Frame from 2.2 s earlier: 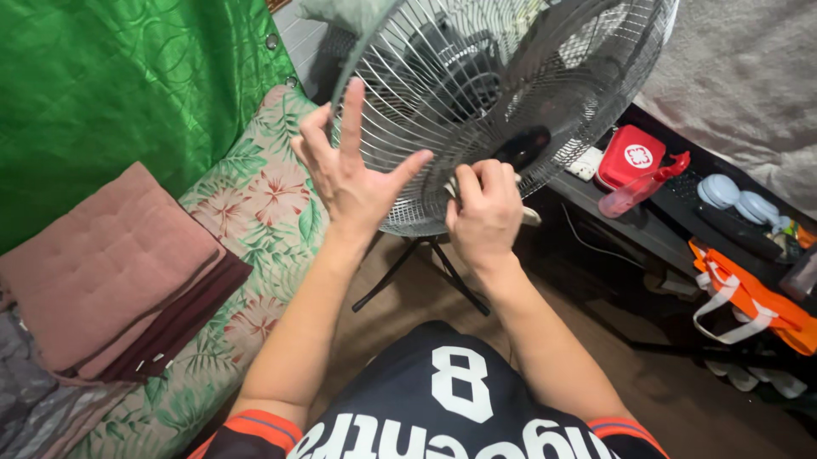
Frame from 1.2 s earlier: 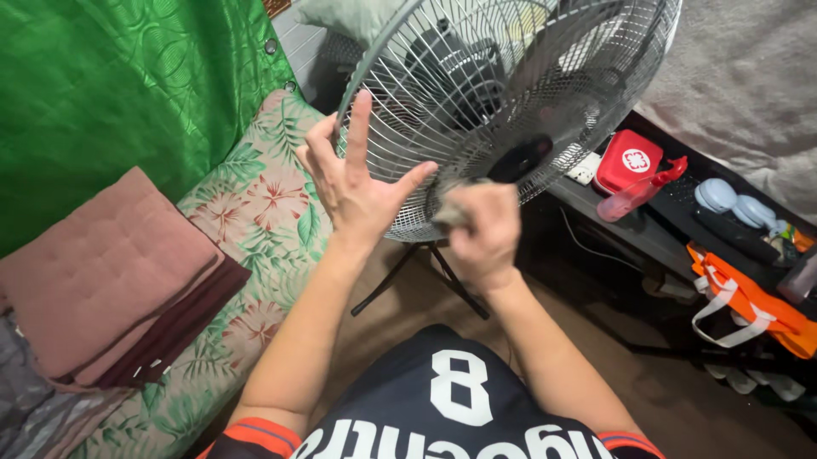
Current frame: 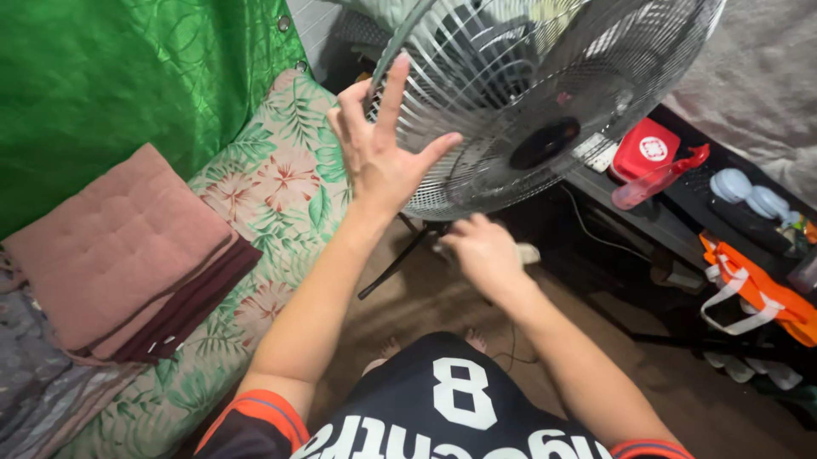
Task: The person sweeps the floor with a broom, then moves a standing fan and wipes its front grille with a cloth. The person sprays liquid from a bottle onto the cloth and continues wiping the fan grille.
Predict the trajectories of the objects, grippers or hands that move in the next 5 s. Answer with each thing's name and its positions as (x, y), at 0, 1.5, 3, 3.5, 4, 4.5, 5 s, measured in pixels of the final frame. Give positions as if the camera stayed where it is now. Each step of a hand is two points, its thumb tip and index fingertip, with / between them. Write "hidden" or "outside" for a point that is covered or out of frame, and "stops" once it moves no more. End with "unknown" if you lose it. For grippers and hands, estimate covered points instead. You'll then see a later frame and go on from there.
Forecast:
beige wiping cloth: (492, 251) (445, 227) (510, 230) (483, 229) (469, 240) (565, 257) (491, 279)
left hand: (461, 144)/(400, 61) (459, 144)/(401, 66) (452, 144)/(393, 69) (456, 138)/(395, 76) (446, 139)/(378, 75) (576, 256)/(572, 211) (501, 268)/(455, 239)
right hand: (458, 237)/(446, 228) (436, 228)/(436, 214) (518, 228)/(517, 206) (492, 220)/(506, 195) (474, 227)/(481, 210) (595, 227)/(585, 227) (664, 149)/(690, 133)

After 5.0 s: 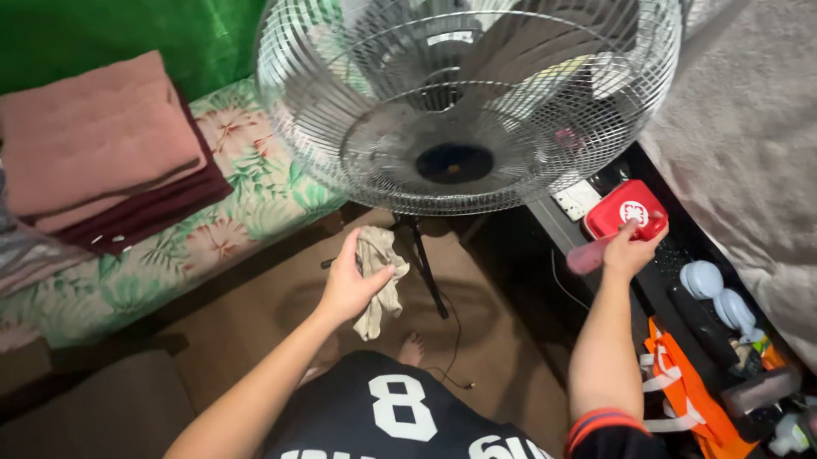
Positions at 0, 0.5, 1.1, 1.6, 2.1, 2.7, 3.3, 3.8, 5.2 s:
standing fan with metal grille: (460, 92) (460, 92) (460, 92) (460, 92) (460, 92) (460, 92) (460, 92) (460, 92) (449, 74)
beige wiping cloth: (379, 278) (334, 234) (332, 235) (412, 248) (413, 214) (341, 227) (462, 232) (481, 273) (546, 179)
pink spray bottle with red trigger: (608, 249) (404, 285) (407, 311) (489, 309) (468, 250) (474, 321) (507, 317) (618, 297) (636, 277)
left hand: (390, 270)/(361, 227) (346, 217)/(312, 174) (346, 221)/(316, 174) (420, 251)/(423, 204) (416, 225)/(414, 164) (349, 227)/(335, 182) (460, 239)/(482, 194) (499, 245)/(493, 226) (505, 119)/outside
right hand: (627, 215)/(660, 208) (395, 230)/(399, 232) (391, 265)/(400, 263) (521, 264)/(523, 262) (490, 171)/(493, 172) (496, 261)/(500, 271) (536, 256)/(538, 256) (652, 275)/(670, 276) (565, 161)/(586, 157)

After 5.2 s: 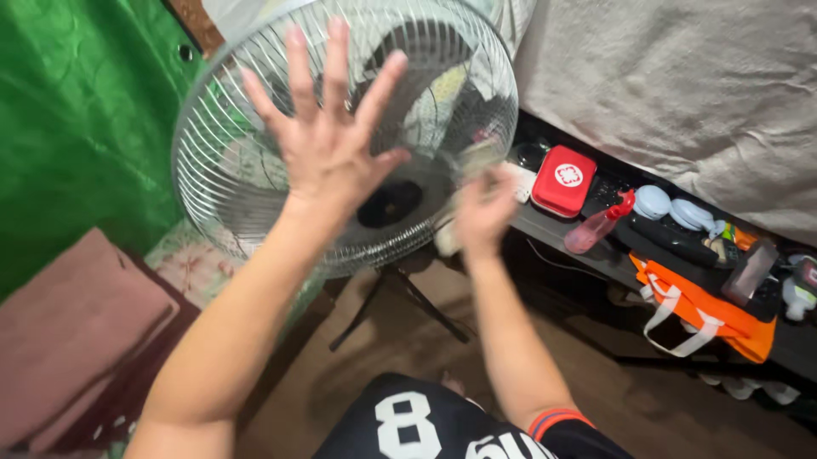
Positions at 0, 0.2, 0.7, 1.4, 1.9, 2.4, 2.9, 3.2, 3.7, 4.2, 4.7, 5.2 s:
beige wiping cloth: (470, 185) (458, 171) (436, 199) (431, 192) (444, 188) (488, 168) (440, 195) (443, 199) (470, 182) (429, 199) (456, 214) (429, 237)
left hand: (407, 157)/(404, 56) (389, 155)/(389, 59) (381, 153)/(386, 75) (380, 147)/(391, 75) (375, 145)/(394, 77) (364, 146)/(386, 88) (366, 149)/(388, 90) (360, 145)/(387, 87) (368, 145)/(392, 94) (372, 148)/(393, 89) (370, 153)/(388, 98) (363, 145)/(386, 95)
right hand: (477, 164)/(491, 154) (459, 157)/(478, 149) (460, 182)/(470, 170) (448, 183)/(461, 170) (459, 182)/(459, 160) (476, 177)/(482, 167) (453, 189)/(452, 182) (460, 188)/(469, 171) (461, 169)/(464, 162) (437, 174)/(431, 153) (450, 211)/(453, 193) (447, 210)/(457, 195)

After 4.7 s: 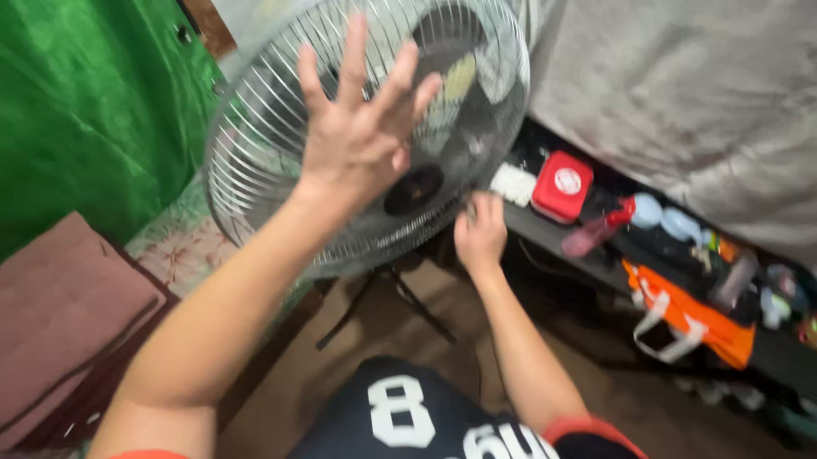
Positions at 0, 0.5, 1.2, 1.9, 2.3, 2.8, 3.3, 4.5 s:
standing fan with metal grille: (370, 134) (370, 130) (370, 144) (385, 140) (384, 137) (378, 150) (390, 152) (368, 159)
beige wiping cloth: (470, 207) (437, 229) (393, 238) (314, 294) (320, 286) (360, 256) (347, 234) (309, 281)
left hand: (399, 138)/(426, 81) (392, 129)/(425, 77) (381, 188)/(387, 115) (316, 256)/(234, 228) (318, 259)/(235, 235) (313, 263)/(228, 238) (307, 268)/(238, 236) (282, 254)/(239, 218)
right hand: (463, 203)/(468, 185) (458, 203)/(468, 188) (401, 229)/(408, 213) (334, 278)/(325, 266) (336, 288)/(327, 261) (376, 267)/(382, 252) (362, 262)/(350, 231) (330, 285)/(341, 270)

